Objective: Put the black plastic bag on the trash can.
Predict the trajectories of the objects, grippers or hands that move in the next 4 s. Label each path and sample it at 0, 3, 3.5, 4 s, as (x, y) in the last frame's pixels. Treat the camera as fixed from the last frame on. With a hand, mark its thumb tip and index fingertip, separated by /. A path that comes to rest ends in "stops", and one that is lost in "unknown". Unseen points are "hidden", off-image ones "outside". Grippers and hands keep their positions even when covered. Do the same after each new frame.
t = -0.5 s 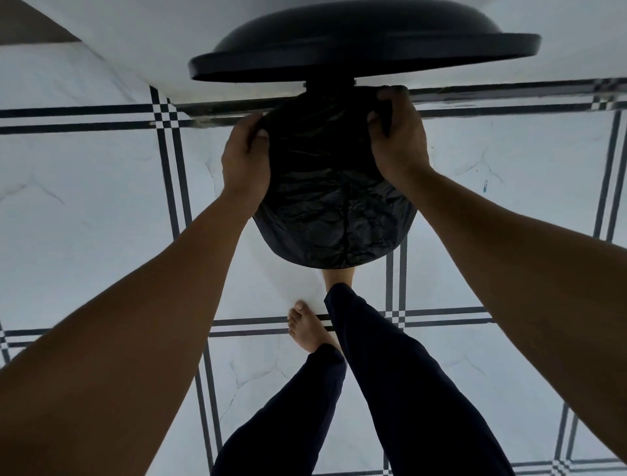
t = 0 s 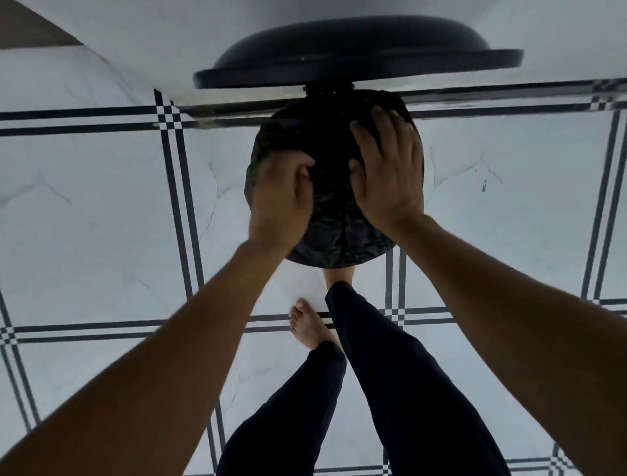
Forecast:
left hand: (291, 173)/(299, 163) (317, 204)/(322, 197) unknown
right hand: (359, 155)/(364, 121) (384, 151)/(388, 134) unknown

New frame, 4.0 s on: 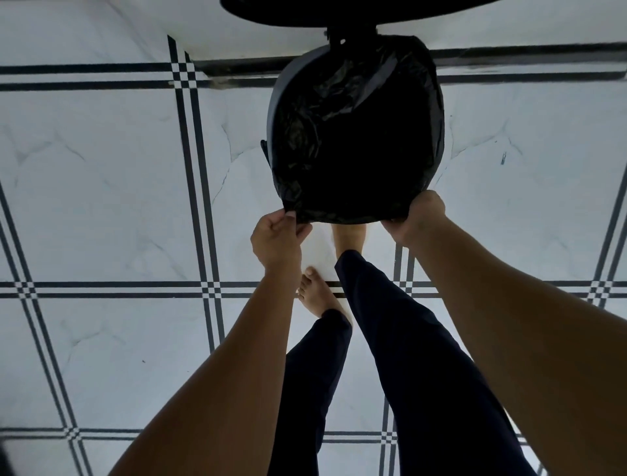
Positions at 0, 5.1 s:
right hand: (411, 199)/(402, 192) (480, 82)/(472, 97)

